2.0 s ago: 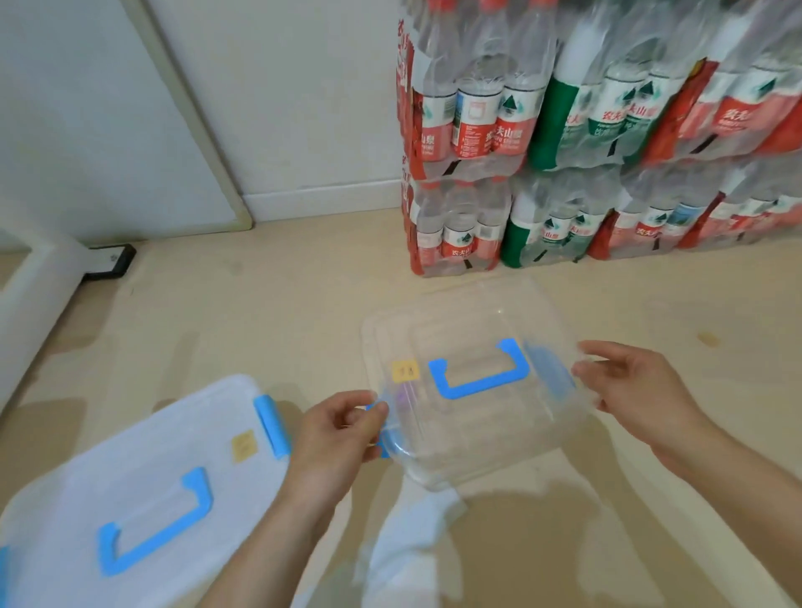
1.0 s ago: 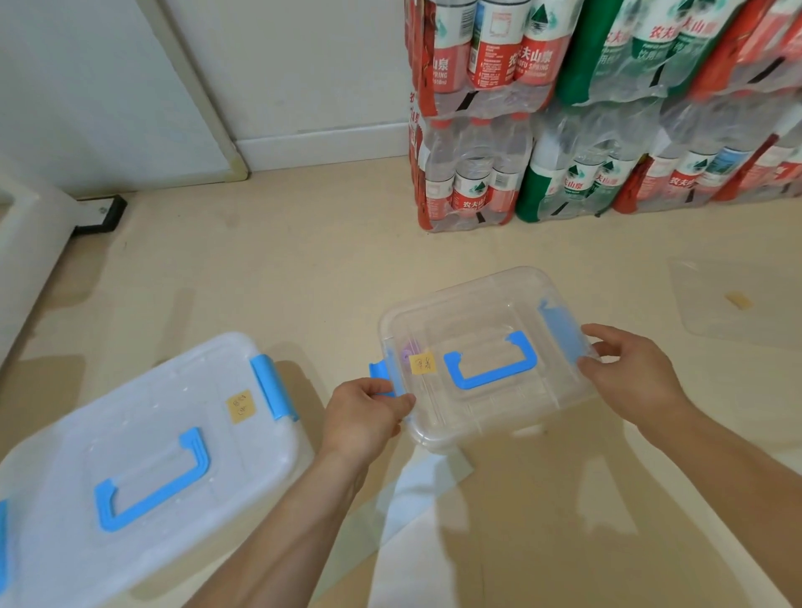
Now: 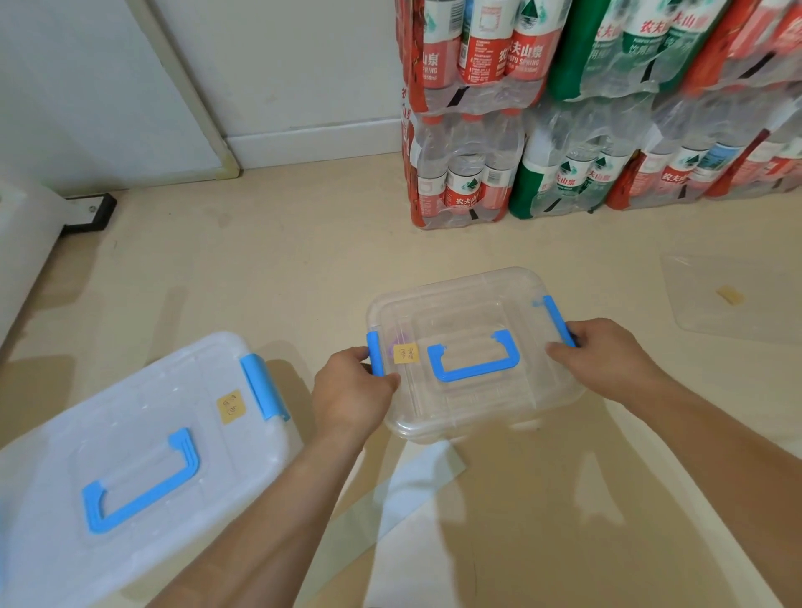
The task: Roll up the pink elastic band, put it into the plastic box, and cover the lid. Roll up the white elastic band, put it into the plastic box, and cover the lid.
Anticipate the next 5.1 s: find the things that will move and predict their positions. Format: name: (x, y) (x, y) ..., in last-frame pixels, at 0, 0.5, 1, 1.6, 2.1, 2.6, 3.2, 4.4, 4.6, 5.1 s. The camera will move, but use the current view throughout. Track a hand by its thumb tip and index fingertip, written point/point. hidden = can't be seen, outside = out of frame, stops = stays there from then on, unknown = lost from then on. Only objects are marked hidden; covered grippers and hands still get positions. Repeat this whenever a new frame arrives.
clear lid with blue handle: (471, 351) (469, 354) (495, 378) stops
left hand: (393, 373)/(382, 353) (386, 370)/(362, 351) (375, 533)/(371, 493) outside unknown
right hand: (555, 341)/(556, 356) (543, 358)/(563, 347) (523, 537)/(508, 520) outside/(499, 505) unknown

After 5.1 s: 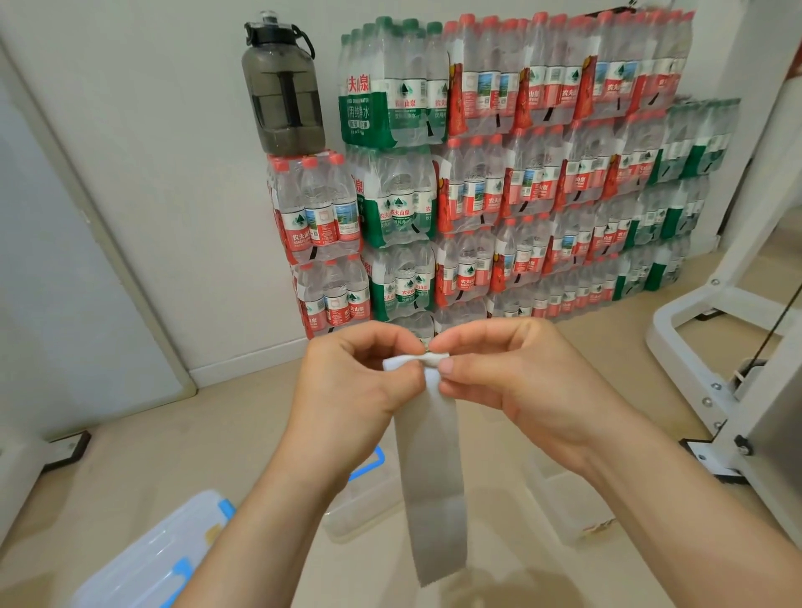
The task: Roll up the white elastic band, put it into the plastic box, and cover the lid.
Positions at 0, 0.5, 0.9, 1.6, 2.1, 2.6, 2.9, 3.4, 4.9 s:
white elastic band: (429, 458) (430, 436) (432, 467) (428, 452) (429, 428) (431, 424) (432, 423) (433, 414) (413, 413)
left hand: (425, 367)/(433, 358) (419, 369)/(430, 368) (421, 374)/(421, 374) (421, 365)/(423, 354) (421, 371)/(417, 351) (426, 385)/(434, 348) (422, 375)/(419, 356) (419, 368)/(416, 353) (414, 375)/(407, 348)
right hand: (435, 372)/(426, 352) (438, 350)/(424, 351) (418, 374)/(418, 366) (426, 376)/(424, 350) (423, 371)/(421, 352) (423, 369)/(427, 332) (424, 371)/(431, 344) (422, 345)/(413, 338) (421, 359)/(419, 335)

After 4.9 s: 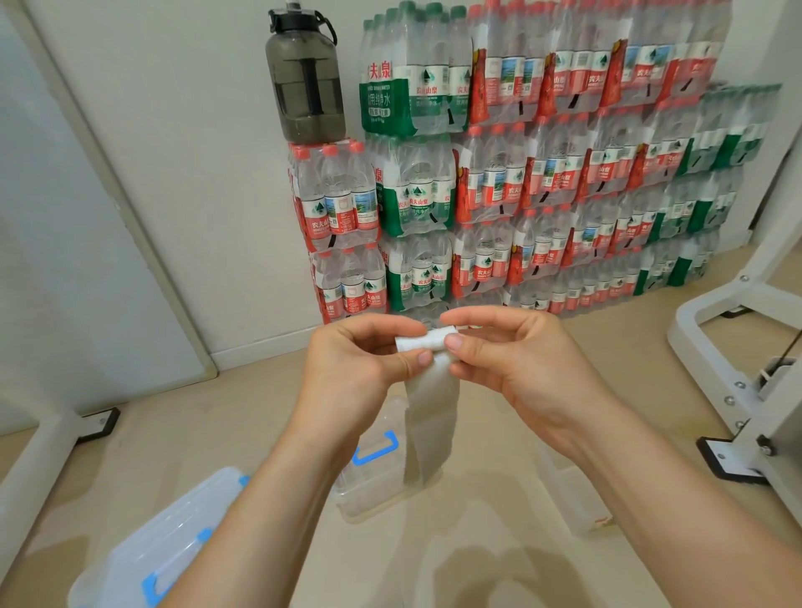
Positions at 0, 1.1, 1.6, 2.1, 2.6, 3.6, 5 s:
white elastic band: (431, 395) (459, 413) (442, 426) (441, 418) (425, 419) (438, 404) (453, 411)
left hand: (433, 358)/(427, 332) (442, 389)/(443, 344) (434, 367)/(434, 351) (443, 379)/(439, 350) (447, 370)/(437, 347) (445, 346)/(452, 354) (457, 367)/(441, 343)
right hand: (441, 343)/(439, 319) (453, 365)/(442, 342) (453, 354)/(439, 346) (447, 376)/(446, 349) (437, 375)/(433, 362) (448, 377)/(447, 345) (432, 346)/(430, 322)

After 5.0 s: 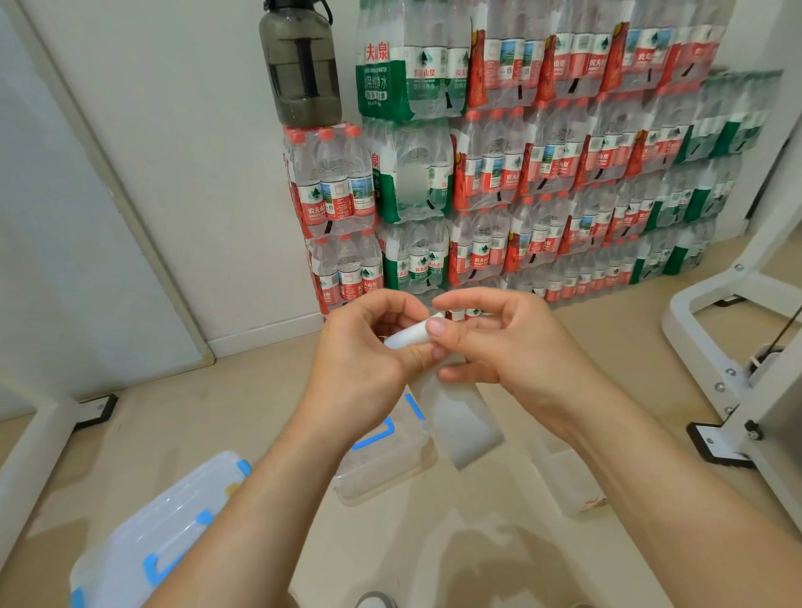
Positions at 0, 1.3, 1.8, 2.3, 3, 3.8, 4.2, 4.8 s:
white elastic band: (447, 391) (449, 367) (450, 372) (440, 371) (440, 386) (453, 351) (450, 346) (446, 335)
left hand: (452, 348)/(436, 324) (449, 353)/(455, 339) (451, 359)/(449, 328) (442, 346)/(435, 327) (447, 360)/(447, 333) (452, 367)/(430, 334) (448, 403)/(473, 341) (442, 335)/(448, 327)
right hand: (427, 327)/(426, 304) (446, 332)/(452, 314) (446, 330)/(445, 332) (443, 336)/(444, 332) (443, 347)/(451, 344) (453, 335)/(465, 305) (453, 326)/(455, 310) (461, 314)/(446, 330)

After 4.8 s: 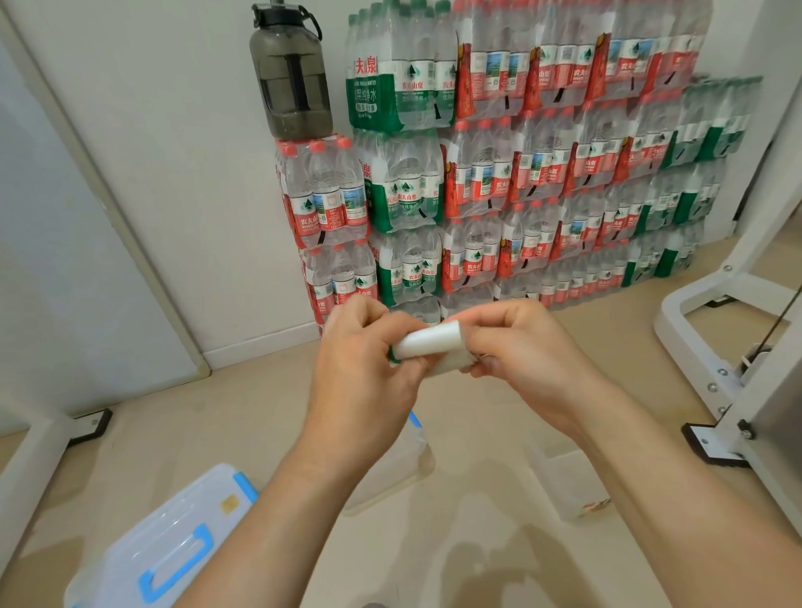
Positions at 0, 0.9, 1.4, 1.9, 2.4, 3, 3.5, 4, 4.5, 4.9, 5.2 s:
white elastic band: (434, 345) (420, 362) (402, 356) (409, 361) (418, 354) (437, 339) (439, 312) (552, 359) (628, 335) (624, 369) (609, 423)
left hand: (430, 345)/(435, 337) (431, 359)/(419, 356) (423, 330)/(418, 339) (417, 331)/(403, 327) (416, 315)/(403, 325) (470, 353)/(452, 306) (457, 313)/(438, 293) (599, 406)/(576, 351) (701, 348)/(662, 327) (641, 354)/(637, 365) (574, 431)/(582, 437)
right hand: (448, 323)/(433, 340) (438, 383)/(420, 341) (387, 411)/(376, 335) (404, 397)/(393, 311) (414, 360)/(401, 318) (438, 305)/(440, 328) (486, 317)/(469, 299) (622, 364)/(604, 341) (701, 345)/(691, 286) (639, 363)/(634, 352) (613, 410)/(614, 405)

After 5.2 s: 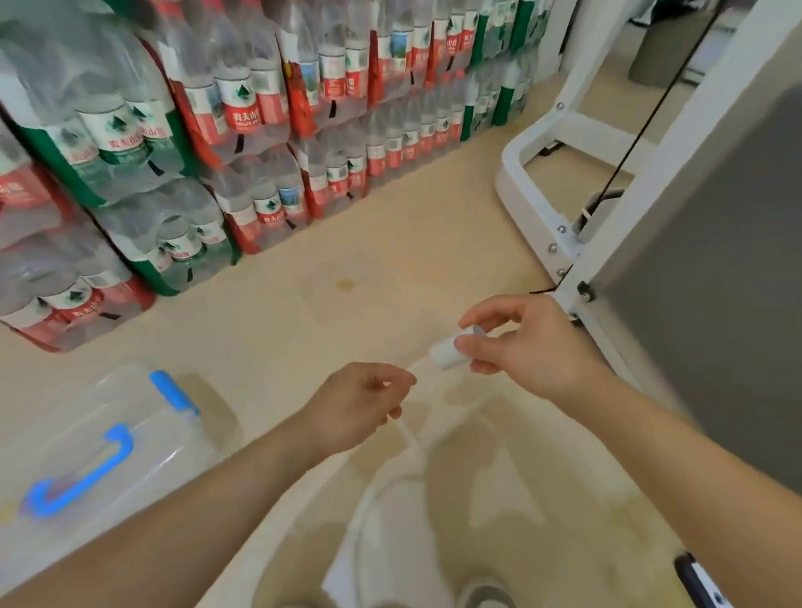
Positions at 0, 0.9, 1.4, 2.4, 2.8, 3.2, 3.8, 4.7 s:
white elastic band: (455, 349) (367, 423) (374, 407) hidden hidden (361, 405) stops
left hand: (407, 377)/(420, 379) (340, 437)/(344, 423) (366, 402)/(359, 380) (349, 393)/(361, 394) (336, 400)/(345, 401) (337, 378)/(347, 384) (317, 332)/(332, 329) (304, 286)/(306, 283)
right hand: (459, 338)/(461, 329) (379, 417)/(371, 409) (385, 406)/(386, 390) (460, 403)/(457, 380) (458, 403)/(448, 379) (443, 394)/(438, 366) (405, 331)/(402, 320) (389, 302)/(406, 258)

